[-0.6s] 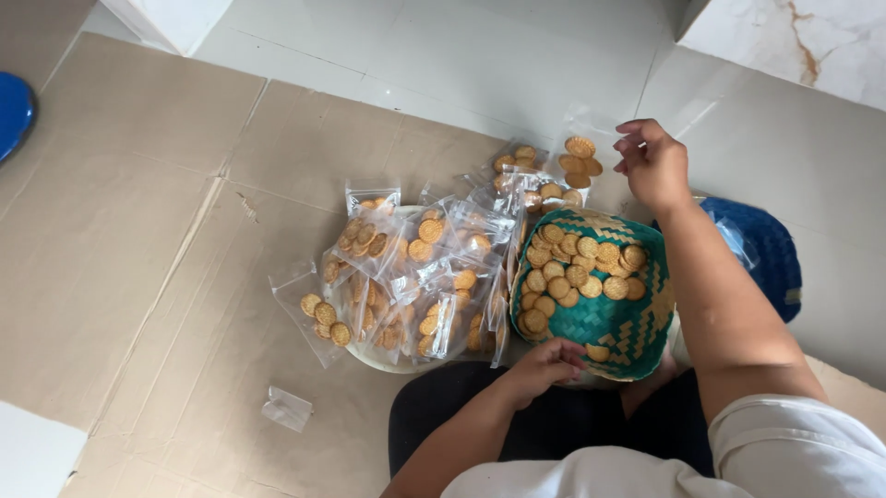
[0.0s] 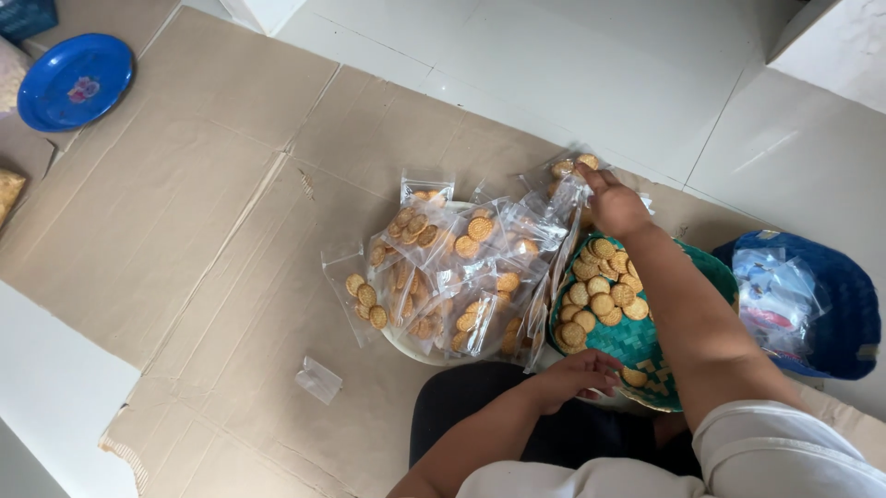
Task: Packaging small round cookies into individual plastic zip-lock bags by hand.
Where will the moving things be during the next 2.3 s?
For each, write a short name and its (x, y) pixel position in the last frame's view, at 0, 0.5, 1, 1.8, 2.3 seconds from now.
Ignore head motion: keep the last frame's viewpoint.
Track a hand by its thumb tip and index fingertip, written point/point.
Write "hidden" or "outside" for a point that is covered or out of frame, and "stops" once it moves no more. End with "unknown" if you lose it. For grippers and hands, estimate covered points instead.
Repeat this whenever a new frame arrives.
clear zip-lock bag filled with cookies: (579, 202) (599, 209) stops
empty clear zip-lock bag: hidden hidden hidden (837, 292) (640, 441)
left hand: (613, 380)/(619, 368) (601, 379)/(609, 368) (592, 371)/(597, 357) (585, 373)/(588, 358) (580, 357)/(623, 391)
right hand: (595, 199)/(582, 170) (866, 297)/(882, 279) (730, 326)/(772, 301) (806, 311)/(856, 295) (666, 429)/(649, 417)

